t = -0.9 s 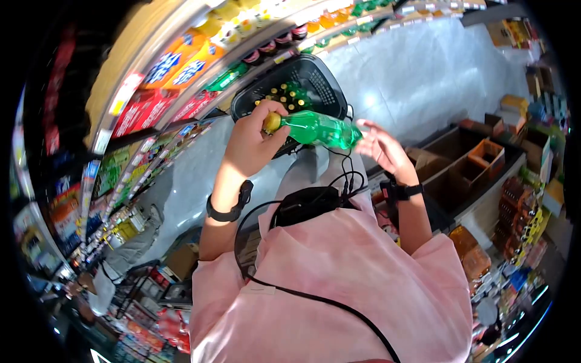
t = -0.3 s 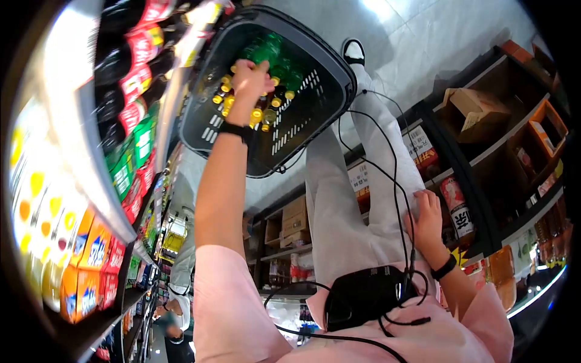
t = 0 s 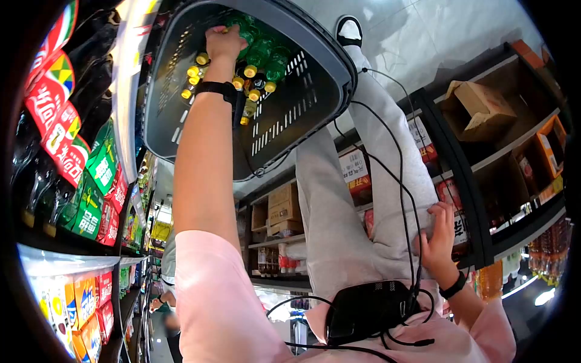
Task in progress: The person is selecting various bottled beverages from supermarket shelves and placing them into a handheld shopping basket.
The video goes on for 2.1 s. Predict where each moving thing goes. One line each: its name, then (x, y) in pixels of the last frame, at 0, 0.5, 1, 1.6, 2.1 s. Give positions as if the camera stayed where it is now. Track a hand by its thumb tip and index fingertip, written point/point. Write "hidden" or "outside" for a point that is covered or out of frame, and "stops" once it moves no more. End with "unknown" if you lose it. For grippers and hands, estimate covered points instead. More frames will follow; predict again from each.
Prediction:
left hand: (241, 24)/(225, 27) (241, 216)/(235, 210) (224, 358)/(220, 346) outside unknown
right hand: (425, 229)/(432, 208) (400, 248)/(411, 232) (363, 248)/(370, 226) (361, 262)/(364, 239) (374, 277)/(376, 247)

